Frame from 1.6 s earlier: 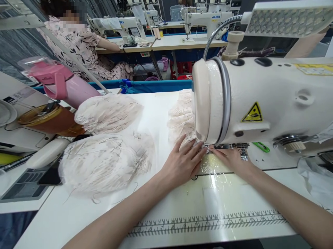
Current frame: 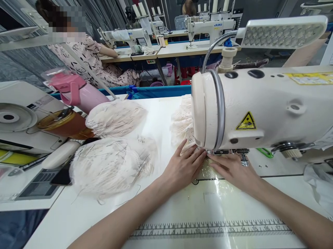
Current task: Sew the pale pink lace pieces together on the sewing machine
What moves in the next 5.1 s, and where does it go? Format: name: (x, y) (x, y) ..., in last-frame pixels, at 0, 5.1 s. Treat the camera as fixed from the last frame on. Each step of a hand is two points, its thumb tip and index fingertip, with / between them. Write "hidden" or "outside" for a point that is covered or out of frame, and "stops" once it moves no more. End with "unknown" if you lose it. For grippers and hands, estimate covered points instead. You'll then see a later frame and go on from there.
pale pink lace piece: (113, 165) (206, 167)
left hand: (202, 164)/(207, 155) (221, 204)/(214, 197)
right hand: (213, 165)/(208, 154) (227, 164)/(218, 171)

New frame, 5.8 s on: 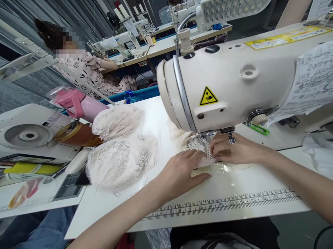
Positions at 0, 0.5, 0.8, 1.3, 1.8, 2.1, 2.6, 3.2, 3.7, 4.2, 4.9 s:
pale pink lace piece: (199, 150) (196, 149) (196, 147) (196, 147) (194, 146) (191, 145) (192, 143) (193, 143) (191, 142) (190, 140) (187, 138)
left hand: (208, 169)/(204, 161) (201, 159)/(205, 162) (201, 164)/(208, 160) (204, 163)/(209, 157) (201, 163)/(205, 158) (192, 163)/(201, 154) (193, 157)/(200, 150) (199, 156)/(205, 144) (200, 154)/(205, 143) (198, 154)/(203, 152) (192, 154)/(201, 144)

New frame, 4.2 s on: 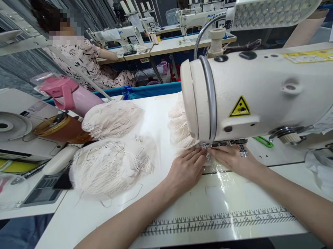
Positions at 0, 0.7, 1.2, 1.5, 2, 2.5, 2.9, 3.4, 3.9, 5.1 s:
left hand: (202, 162)/(207, 160) (195, 162)/(205, 152) (196, 160)/(205, 150) (199, 161)/(206, 150) (202, 162)/(209, 150) (204, 165)/(211, 154) (199, 163)/(205, 154) (199, 161)/(204, 151) (203, 160)/(204, 149) (203, 161)/(204, 150)
right hand: (218, 156)/(207, 154) (212, 159)/(207, 160) (213, 159)/(206, 160) (214, 158)/(208, 160) (222, 152)/(212, 158) (219, 151)/(212, 152) (216, 157)/(207, 156) (216, 157)/(208, 156) unknown

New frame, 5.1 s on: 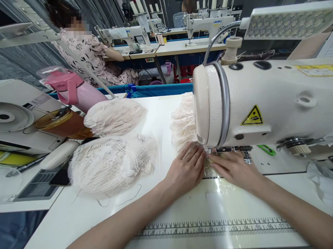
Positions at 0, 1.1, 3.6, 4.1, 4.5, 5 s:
pale pink lace piece: (113, 164) (113, 164) (202, 173) (200, 171) stops
right hand: (214, 163)/(210, 156) (221, 157)/(216, 151) unknown

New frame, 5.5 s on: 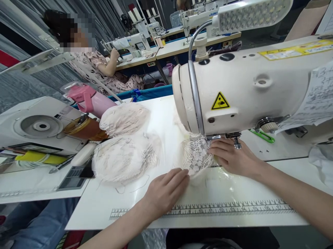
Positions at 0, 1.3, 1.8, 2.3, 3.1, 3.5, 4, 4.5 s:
pale pink lace piece: (197, 155) (198, 149) (197, 147) (198, 146) (195, 143) (195, 142) (198, 144) (198, 144)
left hand: (183, 182)/(189, 179) (197, 158)/(209, 147) (201, 160)/(209, 146) (201, 159)/(210, 148) (199, 158)/(205, 146) (202, 159)/(205, 145) (203, 161)/(207, 145) (201, 158)/(208, 147)
right hand: (219, 152)/(210, 152) (217, 151)/(209, 153) (217, 149)/(211, 151) (216, 150)/(210, 148) (215, 153)/(207, 153) (215, 152)/(209, 152) (215, 148)/(211, 146) (216, 147)/(209, 144)

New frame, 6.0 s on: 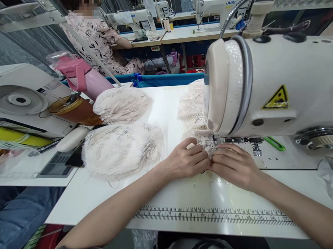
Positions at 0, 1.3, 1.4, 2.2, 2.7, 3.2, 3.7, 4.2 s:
pale pink lace piece: (199, 142) (204, 147) (204, 147) (202, 141) (200, 139) (199, 138) stops
left hand: (209, 162)/(204, 163) (205, 163)/(214, 146) (206, 163)/(214, 146) (209, 161)/(216, 155) (207, 153)/(209, 151) (209, 154)/(211, 146) (211, 158)/(216, 146) (212, 158)/(215, 145)
right hand: (215, 165)/(211, 168) (220, 161)/(214, 165) (222, 159)/(216, 162) (222, 156)/(218, 157) (221, 157)/(213, 157) unknown

